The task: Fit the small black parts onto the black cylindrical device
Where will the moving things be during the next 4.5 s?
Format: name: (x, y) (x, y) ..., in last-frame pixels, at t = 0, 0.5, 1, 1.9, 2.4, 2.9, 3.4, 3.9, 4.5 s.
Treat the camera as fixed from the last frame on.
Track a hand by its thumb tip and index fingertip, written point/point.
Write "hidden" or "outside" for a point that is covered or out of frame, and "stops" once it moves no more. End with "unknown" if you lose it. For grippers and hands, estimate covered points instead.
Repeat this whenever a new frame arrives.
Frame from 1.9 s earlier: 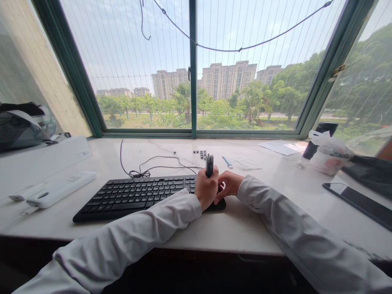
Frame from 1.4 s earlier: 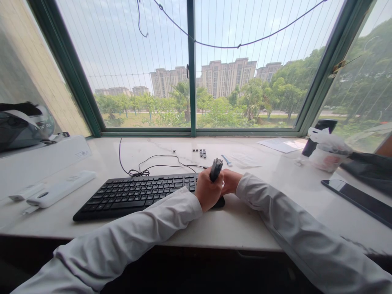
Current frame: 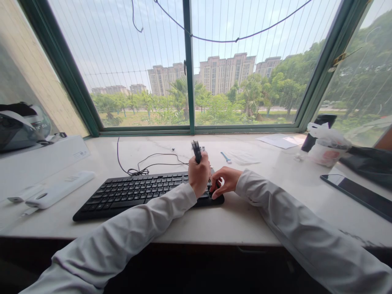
black cylindrical keycap puller tool: (204, 164) (194, 156) (193, 155) (201, 155) (192, 148) (197, 148) (201, 150) stops
small black keycap: hidden hidden (205, 181) (211, 161) hidden hidden hidden hidden hidden
right hand: (213, 199)/(212, 192) (207, 188)/(203, 183) (208, 184)/(204, 179) (210, 166)/(207, 159) (216, 162)/(215, 157) (221, 163)/(218, 161) stops

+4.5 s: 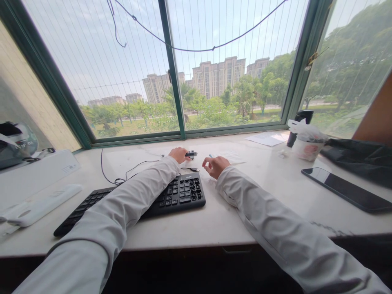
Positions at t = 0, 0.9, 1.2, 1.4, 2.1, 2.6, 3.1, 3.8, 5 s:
black cylindrical keycap puller tool: (189, 154) (189, 155) (190, 157) (190, 156) (190, 157) (190, 157) (184, 147) (151, 145) (150, 146)
left hand: (191, 160)/(187, 157) (190, 160)/(188, 158) (190, 160)/(187, 158) (190, 160)/(187, 158) (190, 160)/(187, 158) (190, 160)/(187, 158) (187, 150)/(184, 153) (163, 145)/(156, 152) (161, 145)/(154, 153)
right hand: (205, 167)/(203, 166) (205, 168)/(203, 167) (205, 167)/(203, 167) (205, 167)/(204, 167) (205, 168)/(204, 167) (205, 167)/(204, 167) (206, 167)/(204, 167) (201, 163)/(201, 163) (188, 158)/(191, 160)

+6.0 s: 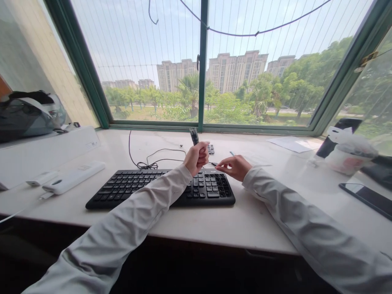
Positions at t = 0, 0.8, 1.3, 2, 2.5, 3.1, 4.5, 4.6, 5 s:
black cylindrical keycap puller tool: (195, 140) (222, 153) (224, 154) (213, 150) (221, 152) (214, 155) (208, 152) (209, 152) (220, 156)
left hand: (211, 143)/(200, 152) (236, 156)/(226, 166) (238, 159)/(228, 170) (227, 150)/(220, 160) (235, 157)/(227, 166) (223, 153)/(216, 164) (217, 151)/(215, 160) (216, 151)/(214, 160) (225, 154)/(221, 167)
right hand: (216, 168)/(217, 169) (221, 169)/(225, 172) (223, 167)/(225, 170) (219, 164)/(219, 165) (220, 167)/(224, 171) (214, 182)/(214, 178) (214, 181)/(212, 177) (214, 181)/(211, 177) (214, 182)/(218, 180)

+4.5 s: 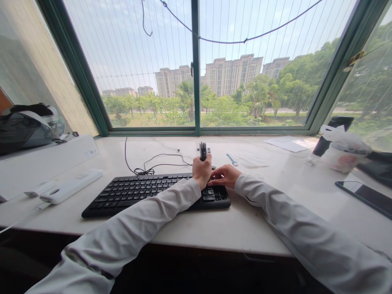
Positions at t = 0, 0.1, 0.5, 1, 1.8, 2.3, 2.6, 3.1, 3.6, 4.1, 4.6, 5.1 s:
black cylindrical keycap puller tool: (203, 155) (203, 155) (213, 159) (190, 145) (194, 144) (202, 151) (202, 152) (207, 158) (206, 155) (193, 144) (200, 145) (200, 145)
small black keycap: hidden hidden hidden (207, 182) (211, 168) (215, 156) (214, 158) (213, 162) (213, 158) hidden hidden hidden
left hand: (211, 155)/(209, 164) (210, 154)/(209, 164) (219, 157)/(215, 170) (199, 144)/(194, 152) (202, 145)/(195, 157) (213, 159)/(212, 156) (213, 158)/(211, 156) (214, 162)/(213, 160) (214, 161)/(209, 157) (201, 152)/(198, 150) stops
right hand: (209, 185)/(207, 181) (209, 185)/(207, 181) (209, 185)/(214, 183) (208, 184)/(207, 180) (210, 162)/(209, 162) (217, 154)/(215, 158) (215, 157)/(213, 160) (215, 158)/(213, 160) (215, 158)/(212, 156) (224, 150)/(223, 152) (224, 155)/(224, 157) (222, 156)/(221, 158)

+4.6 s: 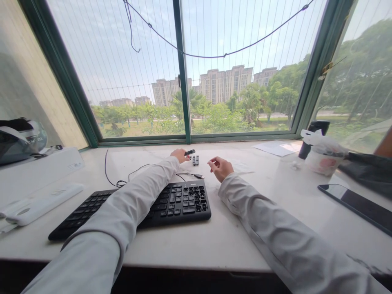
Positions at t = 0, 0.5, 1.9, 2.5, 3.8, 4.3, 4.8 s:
black cylindrical keycap puller tool: (189, 153) (189, 153) (189, 148) (176, 152) (169, 159) (167, 157) (183, 165)
left hand: (191, 160)/(188, 158) (190, 160)/(188, 158) (192, 151)/(189, 152) (186, 152)/(188, 159) (177, 154)/(175, 159) (175, 152)/(174, 159) (193, 163)/(188, 173)
right hand: (209, 162)/(209, 165) (206, 164)/(207, 166) (207, 166)/(207, 167) (203, 170)/(204, 171) (183, 179)/(193, 180) (180, 188)/(189, 186) (201, 184)/(208, 189)

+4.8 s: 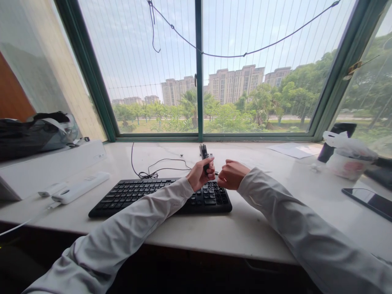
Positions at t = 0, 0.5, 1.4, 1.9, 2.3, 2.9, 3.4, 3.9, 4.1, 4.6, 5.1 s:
black cylindrical keycap puller tool: (205, 159) (218, 164) (221, 166) (218, 165) (217, 162) (209, 164) (209, 164) (212, 165) (213, 166) (216, 167) (218, 168)
left hand: (214, 158)/(209, 167) (229, 167)/(221, 177) (231, 168)/(224, 179) (229, 165)/(221, 177) (227, 165)/(220, 176) (216, 163)/(213, 173) (215, 163)/(213, 173) (217, 165)/(216, 174) (217, 166)/(217, 174) (219, 169)/(220, 173) (221, 171)/(223, 173)
right hand: (220, 180)/(226, 185) (214, 181)/(224, 184) (225, 177)/(229, 180) (222, 174)/(227, 180) (217, 176)/(223, 181) (215, 185)/(220, 189) (215, 198)/(215, 192) (213, 194)/(218, 190) (213, 193)/(220, 190) stops

